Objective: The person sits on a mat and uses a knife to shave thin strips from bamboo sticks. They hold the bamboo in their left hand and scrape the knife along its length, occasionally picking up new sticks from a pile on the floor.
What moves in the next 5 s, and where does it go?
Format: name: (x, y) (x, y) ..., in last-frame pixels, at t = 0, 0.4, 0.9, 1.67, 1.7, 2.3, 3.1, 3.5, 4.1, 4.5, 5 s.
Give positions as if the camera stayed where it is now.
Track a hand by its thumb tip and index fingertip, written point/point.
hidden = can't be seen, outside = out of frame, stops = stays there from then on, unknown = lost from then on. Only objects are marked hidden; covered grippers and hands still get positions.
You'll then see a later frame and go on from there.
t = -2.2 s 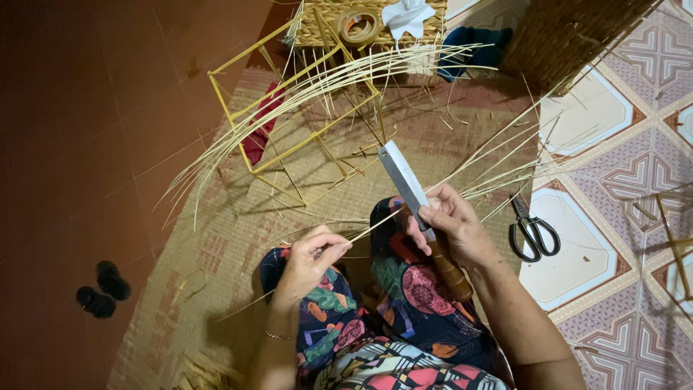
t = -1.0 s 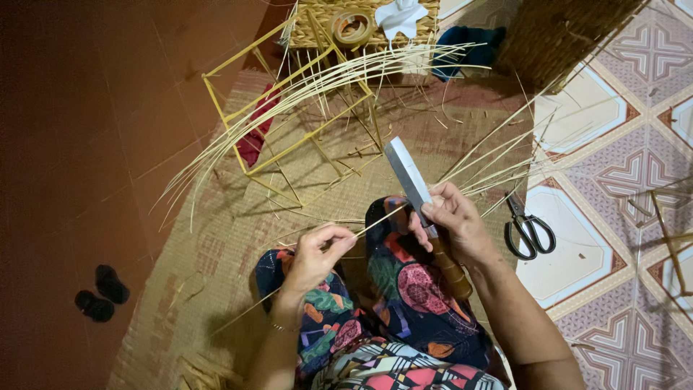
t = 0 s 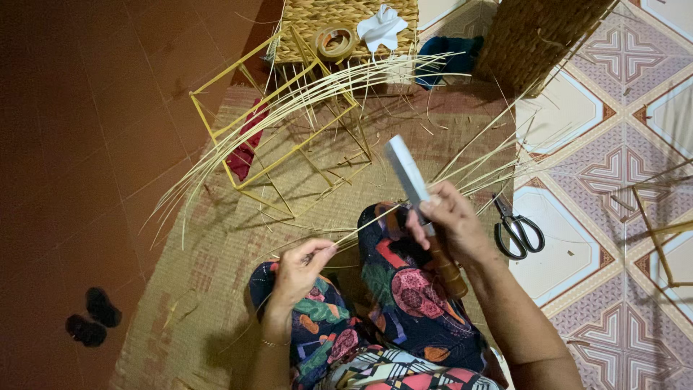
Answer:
knife with wooden handle: (424, 216) (447, 203) (517, 182) (524, 218) (524, 218) (537, 218) (545, 213) (521, 211) (416, 215) (435, 216) (469, 209)
thin bamboo strip: (330, 248) (303, 256) (260, 252) (312, 83) (314, 82) hidden hidden hidden hidden hidden hidden
long thin bamboo strip: hidden hidden hidden hidden hidden (407, 212) (393, 196) (396, 171) (390, 180) (383, 199) (290, 154)
left hand: (331, 251)/(334, 246) (303, 259)/(307, 253) (277, 243)/(279, 236) (340, 82)/(345, 80) (342, 81)/(346, 79) (375, 225)/(376, 223) (374, 203)/(373, 198) (368, 176)/(371, 172) (317, 226)/(316, 217) (301, 241)/(301, 230) (184, 232)/(185, 227)
right hand: (423, 203)/(424, 198) (447, 188)/(449, 181) (520, 167)/(517, 159) (529, 200)/(521, 199) (530, 201)/(521, 200) (542, 204)/(533, 194) (550, 206)/(546, 200) (523, 203)/(509, 185) (416, 201)/(395, 178) (431, 187)/(412, 175) (479, 182)/(469, 179)

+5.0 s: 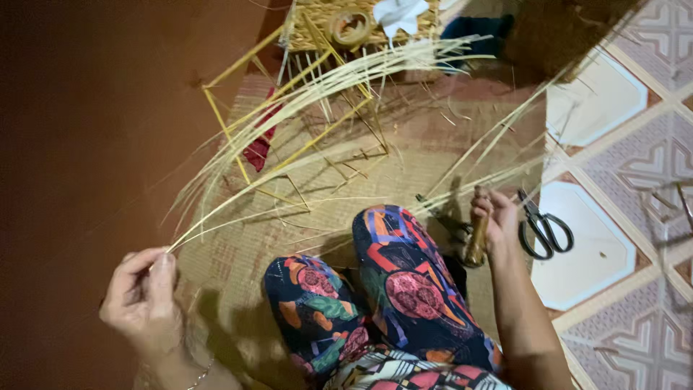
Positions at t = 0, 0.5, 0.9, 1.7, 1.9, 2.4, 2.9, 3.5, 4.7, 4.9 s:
knife with wooden handle: (480, 214) (427, 246) (399, 235) (385, 237) (379, 248) (440, 211) (557, 174) (489, 210) (409, 225) (419, 216)
long thin bamboo strip: (276, 173) (389, 143) (393, 186) (279, 206) (173, 193) (55, 223) (40, 246) hidden (379, 215) (373, 221)
left hand: (171, 253)/(172, 249) (314, 226)/(316, 219) (333, 228)/(336, 221) (269, 194)/(274, 190) (182, 195)/(194, 192) (15, 225)/(17, 217) outside (224, 194)/(228, 192) (345, 244)/(346, 243) (333, 251)/(335, 249)
right hand: (490, 187)/(480, 183) (426, 228)/(398, 208) (397, 217)/(370, 196) (376, 218)/(356, 199) (365, 228)/(346, 210) (430, 193)/(415, 171) (536, 158)/(524, 143) (484, 192)/(469, 177) (404, 213)/(395, 202) (416, 204)/(411, 195)

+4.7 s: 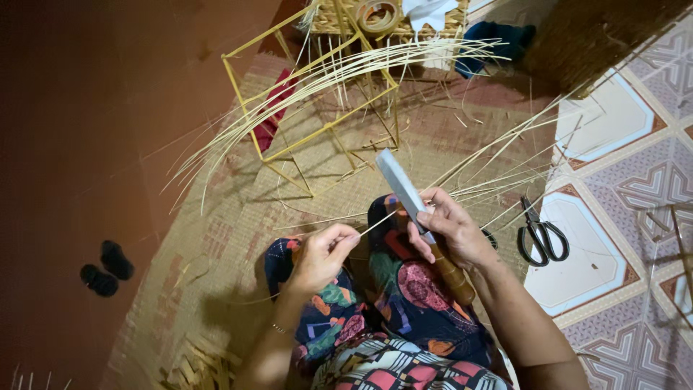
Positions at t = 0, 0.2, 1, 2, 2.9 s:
knife with wooden handle: (423, 226) (435, 219) (481, 205) (585, 208) (448, 231)
long thin bamboo strip: (392, 213) (386, 219) (377, 215) (337, 220) (391, 224)
left hand: (354, 239)/(355, 238) (342, 245)/(343, 243) (295, 253)/(298, 253) (263, 243)/(268, 236) (337, 247)/(339, 246)
right hand: (420, 214)/(411, 202) (434, 206)/(428, 197) (483, 190)/(481, 180) (599, 197)/(582, 170) (449, 219)/(442, 213)

